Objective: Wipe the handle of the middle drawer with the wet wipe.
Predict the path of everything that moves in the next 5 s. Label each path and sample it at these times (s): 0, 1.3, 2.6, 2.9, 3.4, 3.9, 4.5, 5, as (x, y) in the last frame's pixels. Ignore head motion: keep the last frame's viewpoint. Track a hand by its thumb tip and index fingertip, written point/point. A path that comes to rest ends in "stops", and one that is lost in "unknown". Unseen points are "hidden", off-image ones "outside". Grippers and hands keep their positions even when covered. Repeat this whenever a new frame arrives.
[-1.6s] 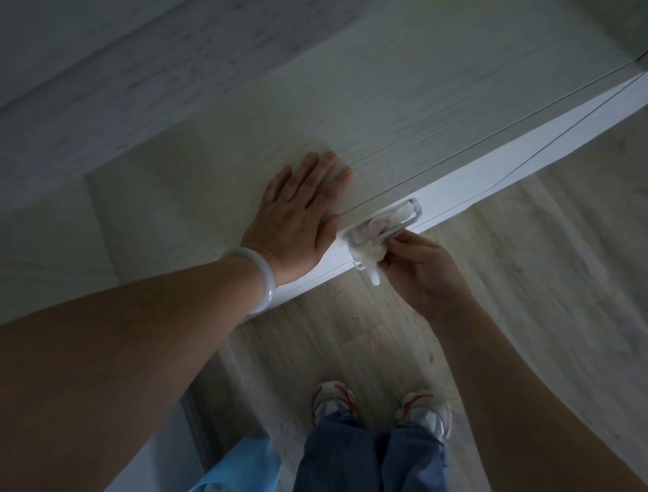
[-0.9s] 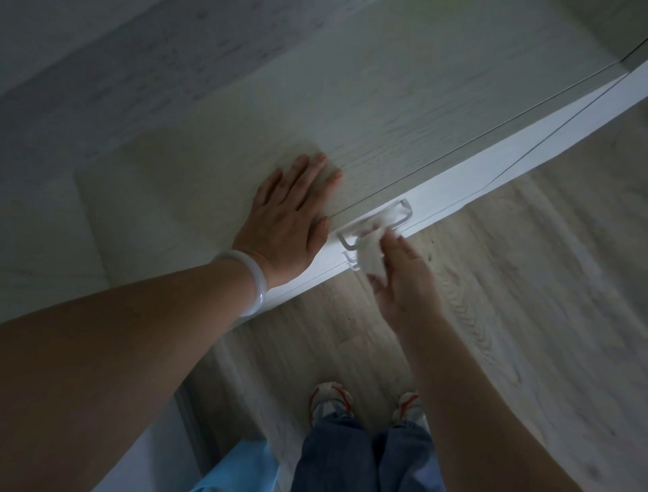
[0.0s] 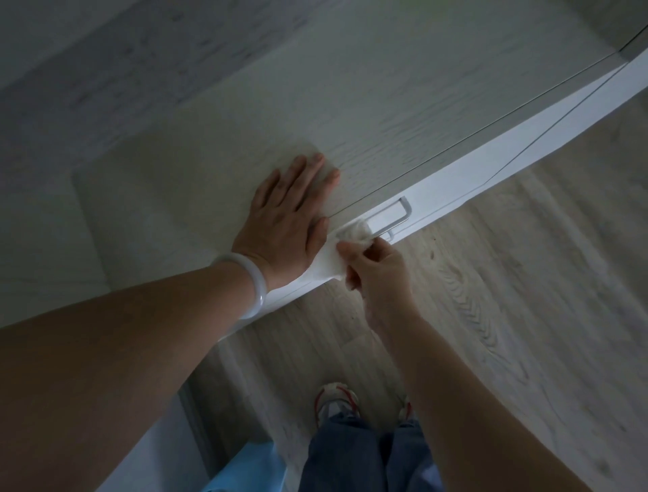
white wet wipe: (342, 246) (364, 231) (366, 237) (366, 235) (387, 244) (380, 255) (360, 264) (361, 265)
left hand: (319, 214)/(327, 171) (321, 215)/(327, 171) (323, 215)/(331, 171) (325, 224)/(333, 170) (346, 293)/(344, 260) (357, 289)/(336, 260) (341, 267)/(331, 275) (350, 278)/(333, 258)
right hand: (345, 243)/(347, 251) (379, 224)/(376, 230) (381, 213)/(377, 230) (385, 217)/(371, 223) (390, 236)/(385, 234) (388, 248)/(384, 236) (367, 259)/(362, 249) (361, 260)/(360, 253)

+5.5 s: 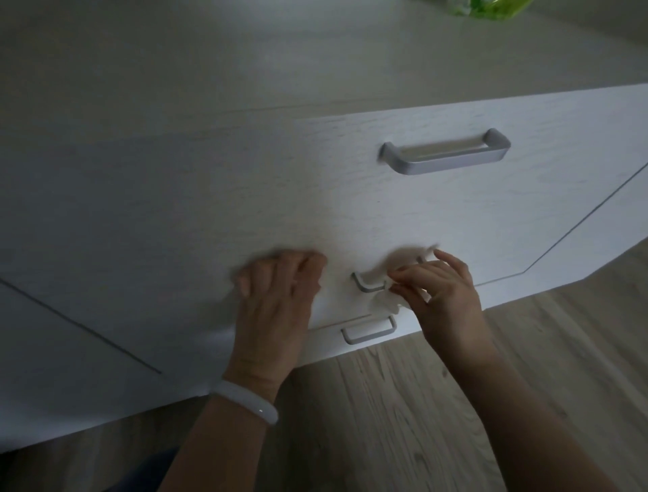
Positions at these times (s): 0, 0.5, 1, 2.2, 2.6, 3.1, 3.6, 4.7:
white wet wipe: (390, 294) (367, 302) (372, 305) (357, 298) (383, 284) (383, 290) (379, 298) (367, 290)
left hand: (314, 284)/(315, 257) (339, 288)/(341, 234) (297, 294)/(324, 236) (308, 292)/(332, 237) (309, 290)/(333, 236) (337, 301)/(331, 233) (340, 294)/(332, 235) (343, 287)/(331, 236)
right hand: (393, 283)/(393, 278) (367, 292)/(372, 285) (363, 291)/(375, 290) (367, 284)/(373, 280) (386, 283)/(388, 276) (388, 284)/(384, 274) (387, 283)/(385, 277) (372, 299)/(369, 287)

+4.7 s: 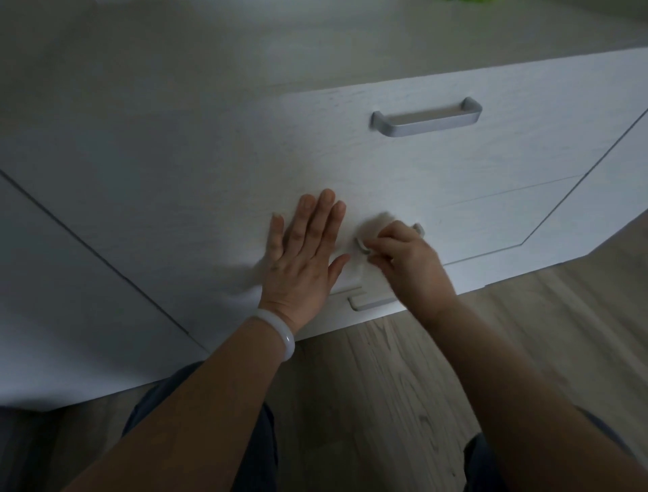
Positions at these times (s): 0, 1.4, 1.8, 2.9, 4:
white wet wipe: (369, 254) (420, 246) (411, 247) (410, 249) (378, 247)
right hand: (373, 261)/(370, 251) (424, 232)/(418, 224) (420, 244)/(414, 225) (417, 241)/(410, 230) (386, 245)/(387, 244)

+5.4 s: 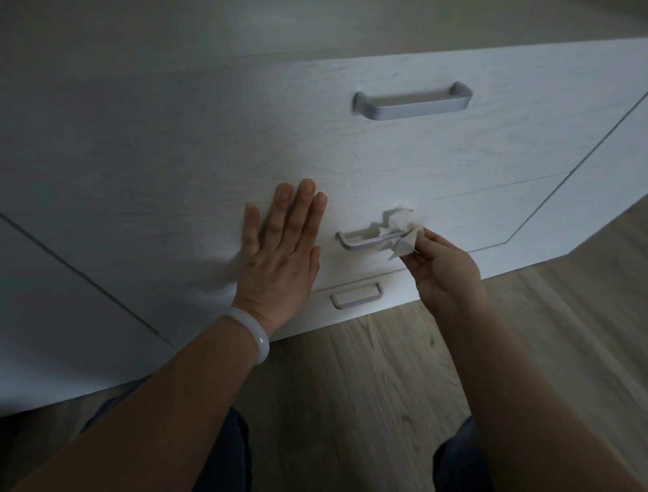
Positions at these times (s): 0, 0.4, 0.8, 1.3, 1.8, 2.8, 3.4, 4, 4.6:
white wet wipe: (402, 229) (393, 238) (388, 231) (348, 241) (354, 238) (346, 247) (373, 234) (358, 244) (393, 230)
left hand: (316, 240)/(314, 191) (317, 239)/(313, 191) (317, 239)/(315, 191) (314, 239)/(315, 192) (309, 244)/(314, 192) (309, 248)/(315, 190) stops
right hand: (411, 233)/(404, 229) (393, 236)/(393, 242) (401, 229)/(394, 232) (356, 241)/(354, 238) (362, 237)/(364, 230) (349, 244)/(353, 239) (382, 228)/(384, 225) (363, 236)/(374, 233) (393, 221)/(395, 225)

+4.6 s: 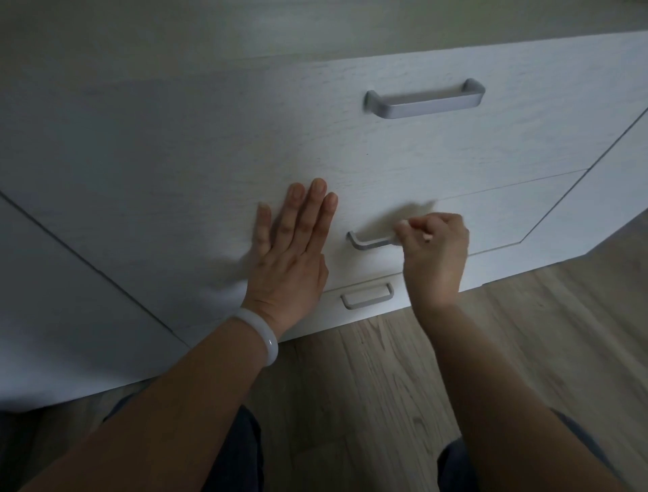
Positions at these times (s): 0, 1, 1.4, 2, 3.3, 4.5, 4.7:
white wet wipe: (404, 229) (404, 304) (376, 290) (349, 306) (348, 316) (393, 298) (390, 299)
left hand: (315, 249)/(324, 189) (333, 295)/(311, 308) (330, 299)/(304, 306) (306, 322)/(332, 288) (329, 328)/(338, 283) stops
right hand: (404, 220)/(406, 225) (410, 284)/(406, 288) (352, 306)/(351, 300) (350, 305)/(348, 302) (341, 308)/(345, 309) (394, 277)/(392, 291) (389, 282)/(390, 289)

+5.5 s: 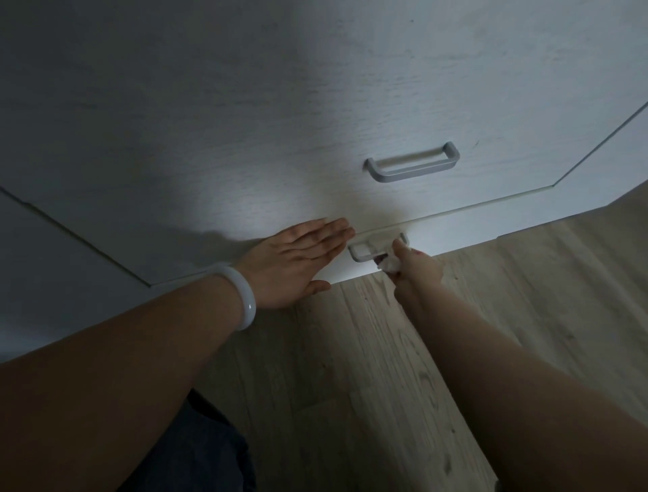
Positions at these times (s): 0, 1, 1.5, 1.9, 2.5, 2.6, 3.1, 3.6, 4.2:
white wet wipe: (390, 256) (356, 270) (359, 268) (376, 262) (347, 271) (358, 274) (349, 270) (407, 250) (391, 255)
right hand: (390, 245)/(391, 251) (356, 251)/(354, 259) (355, 251)/(360, 259) (382, 242)/(385, 253) (348, 254)/(353, 256) (359, 258)/(358, 259) (347, 265)/(345, 250) (419, 235)/(411, 230) (392, 248)/(403, 259)

